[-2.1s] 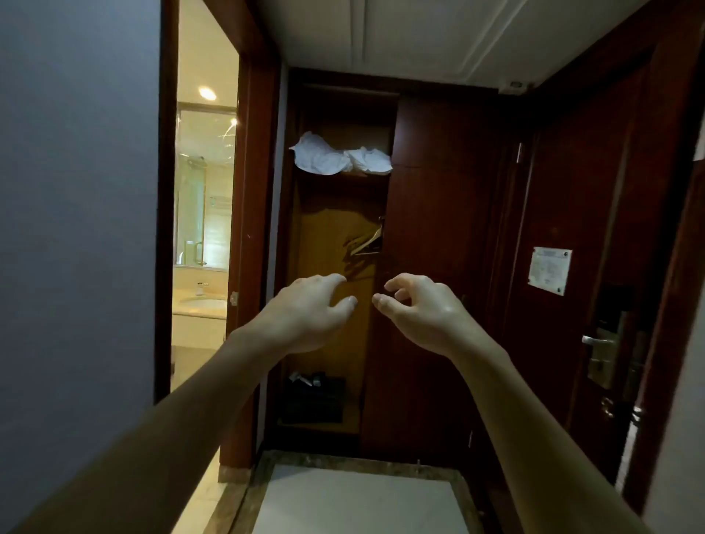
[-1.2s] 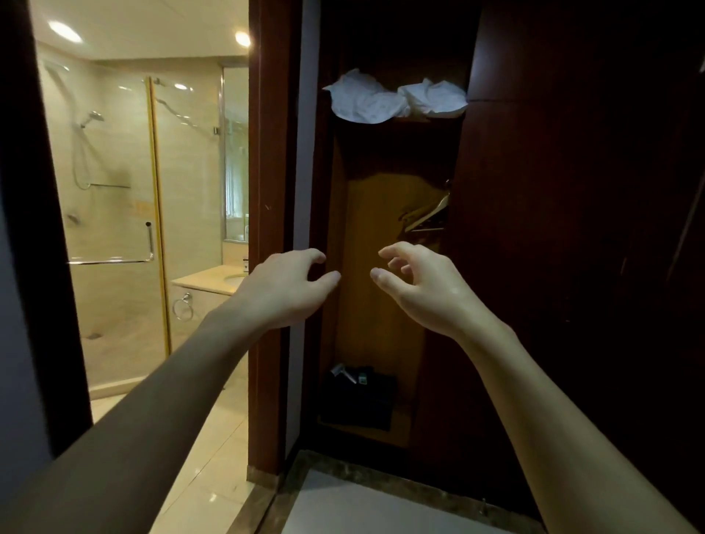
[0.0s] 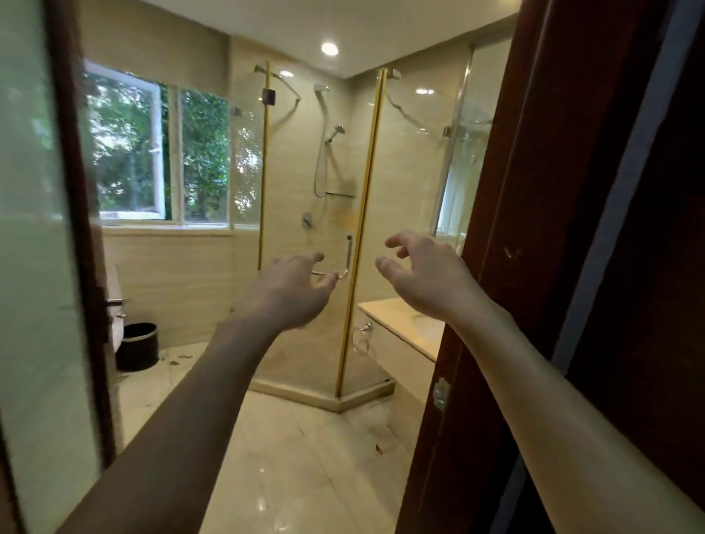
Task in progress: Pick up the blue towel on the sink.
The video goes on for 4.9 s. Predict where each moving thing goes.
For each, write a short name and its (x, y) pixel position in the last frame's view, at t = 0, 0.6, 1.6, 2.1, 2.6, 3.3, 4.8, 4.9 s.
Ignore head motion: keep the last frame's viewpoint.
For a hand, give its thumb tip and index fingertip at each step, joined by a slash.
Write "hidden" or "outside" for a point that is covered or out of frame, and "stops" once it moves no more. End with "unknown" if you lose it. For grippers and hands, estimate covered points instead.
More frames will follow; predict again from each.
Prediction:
blue towel: hidden hidden (537, 353) (537, 353) (537, 353) (538, 351) (500, 326) (496, 324)
left hand: (337, 272)/(323, 253) (299, 232)/(287, 221) (395, 209)/(396, 203) (455, 222)/(458, 216) (501, 261)/(505, 261) (530, 338)/(526, 340) (496, 308)/(503, 314) (491, 307)/(498, 312)
right hand: (375, 256)/(384, 238) (314, 236)/(318, 226) (414, 205)/(424, 206) (466, 223)/(479, 219) (509, 261)/(519, 263) (541, 353)/(543, 358) (508, 326)/(509, 326) (507, 322)/(505, 321)

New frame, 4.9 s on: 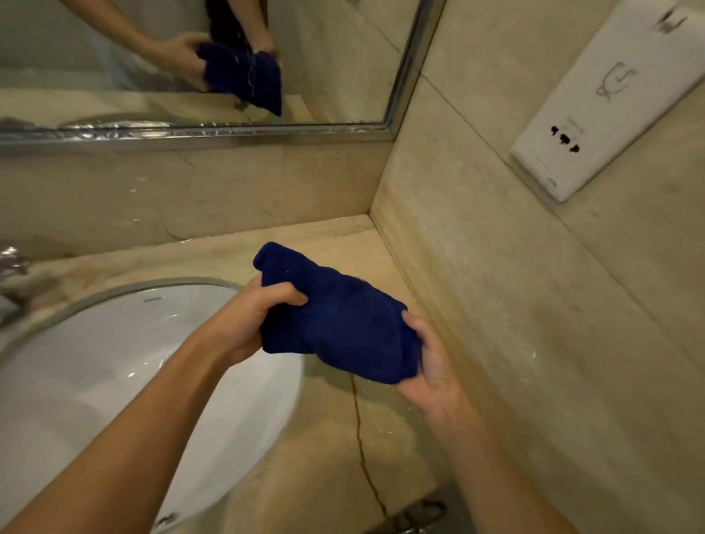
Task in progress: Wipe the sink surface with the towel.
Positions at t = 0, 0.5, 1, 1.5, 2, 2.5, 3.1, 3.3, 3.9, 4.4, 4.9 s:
blue towel: (339, 317) (330, 406) (332, 529) (339, 491) (349, 447) (359, 430) (363, 426) (368, 425) (373, 428) (365, 417) (291, 398)
left hand: (307, 299)/(320, 282) (292, 369)/(282, 349) (295, 516)/(288, 498) (333, 488)/(315, 455) (341, 440)/(328, 431) (357, 427)/(338, 401) (361, 399)/(361, 380) (362, 390)/(358, 374) (366, 398)/(362, 372) (367, 394)/(351, 375) (275, 331)/(277, 347)
right hand: (392, 314)/(375, 309) (375, 394)/(374, 377) outside/(373, 498) (378, 505)/(382, 480) (378, 451)/(394, 448) (373, 439)/(400, 432) (377, 434)/(404, 434) (381, 441)/(407, 445) (381, 447)/(405, 448) (385, 434)/(406, 434) (344, 392)/(367, 364)

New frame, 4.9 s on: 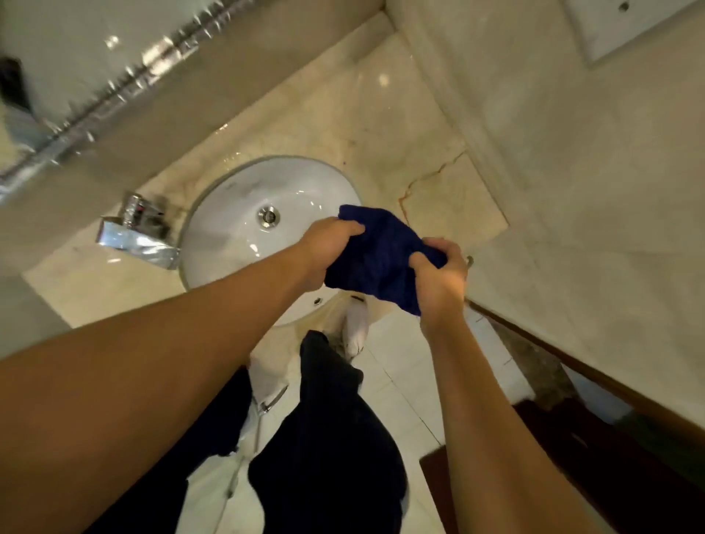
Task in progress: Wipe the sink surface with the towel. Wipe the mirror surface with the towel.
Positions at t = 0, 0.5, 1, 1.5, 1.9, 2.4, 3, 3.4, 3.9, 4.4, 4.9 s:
blue towel: (381, 258) (321, 280) hidden hidden hidden hidden hidden hidden hidden hidden hidden
left hand: (364, 231)/(364, 232) (262, 120)/outside unknown
right hand: (415, 257)/(425, 236) (444, 221)/(471, 177) unknown

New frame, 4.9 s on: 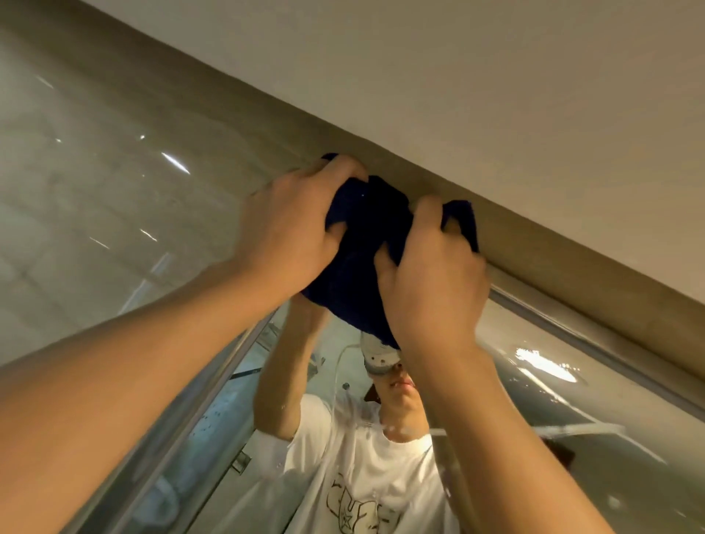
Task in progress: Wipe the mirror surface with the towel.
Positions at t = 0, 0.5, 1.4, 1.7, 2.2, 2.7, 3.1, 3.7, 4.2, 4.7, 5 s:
blue towel: (371, 248) (461, 297) (468, 301) (373, 249) (501, 323) (470, 306) (589, 384) (516, 339) outside outside outside
left hand: (340, 217)/(364, 176) (426, 259)/(457, 224) (429, 265)/(460, 224) (339, 217)/(362, 175) (451, 278)/(489, 239) (440, 261)/(461, 211) (539, 312)/(568, 262) (488, 287)/(508, 240) outside outside outside
right hand: (386, 234)/(413, 207) (463, 290)/(495, 259) (476, 290)/(504, 258) (383, 233)/(409, 206) (504, 305)/(528, 276) (482, 289)/(517, 269) (596, 369)/(629, 338) (541, 318)/(575, 293) outside outside outside

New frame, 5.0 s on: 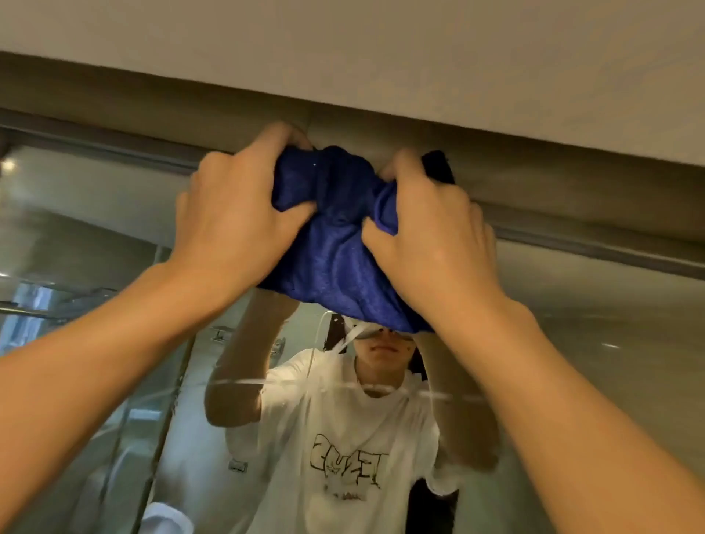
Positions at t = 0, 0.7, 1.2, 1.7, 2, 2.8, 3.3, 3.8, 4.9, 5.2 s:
blue towel: (342, 237) (481, 269) (695, 311) (525, 270) (632, 302) outside outside (647, 302) outside outside
left hand: (322, 191)/(313, 143) (446, 216)/(452, 152) (640, 255)/(655, 191) (500, 239)/(507, 174) (598, 252)/(604, 186) (691, 259)/(695, 203) outside (638, 268)/(624, 200) outside outside
right hand: (370, 203)/(383, 165) (488, 252)/(521, 225) (704, 295)/outside (561, 253)/(592, 211) (665, 278)/(692, 241) outside outside (700, 275)/outside outside outside

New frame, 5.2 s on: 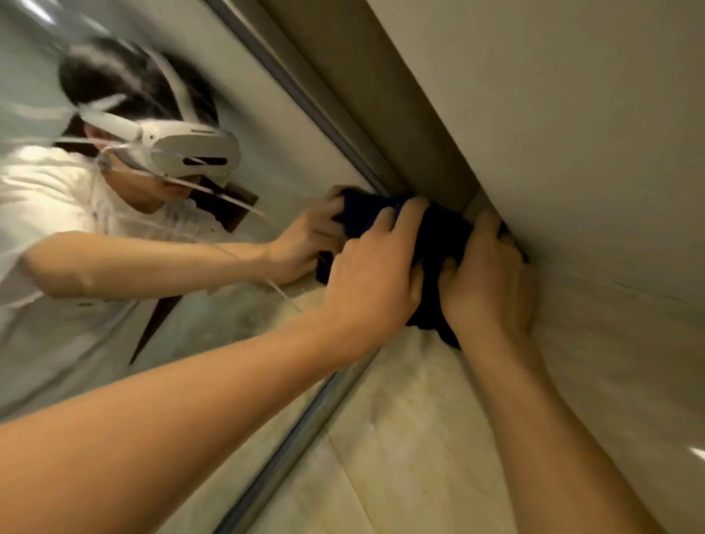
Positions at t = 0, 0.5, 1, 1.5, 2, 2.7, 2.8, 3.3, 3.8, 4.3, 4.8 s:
blue towel: (430, 262) (434, 283) (388, 349) (437, 300) (420, 318) (427, 297) (420, 301) (361, 373) (386, 334) (384, 334) (293, 458)
left hand: (429, 256)/(431, 199) (410, 288)/(413, 244) (365, 359)/(367, 324) (405, 287)/(413, 255) (395, 305)/(393, 287) (404, 292)/(401, 257) (398, 297)/(394, 265) (347, 388)/(339, 349) (359, 332)/(352, 304) (361, 351)/(357, 321) (279, 483)/(269, 439)
right hand: (452, 249)/(484, 212) (439, 266)/(451, 244) (397, 324)/(406, 304) (453, 268)/(460, 253) (427, 287)/(436, 269) (442, 265)/(454, 247) (437, 271)/(448, 250) (375, 372)/(380, 357) (408, 295)/(413, 270) (398, 306)/(414, 284) (298, 456)/(303, 438)

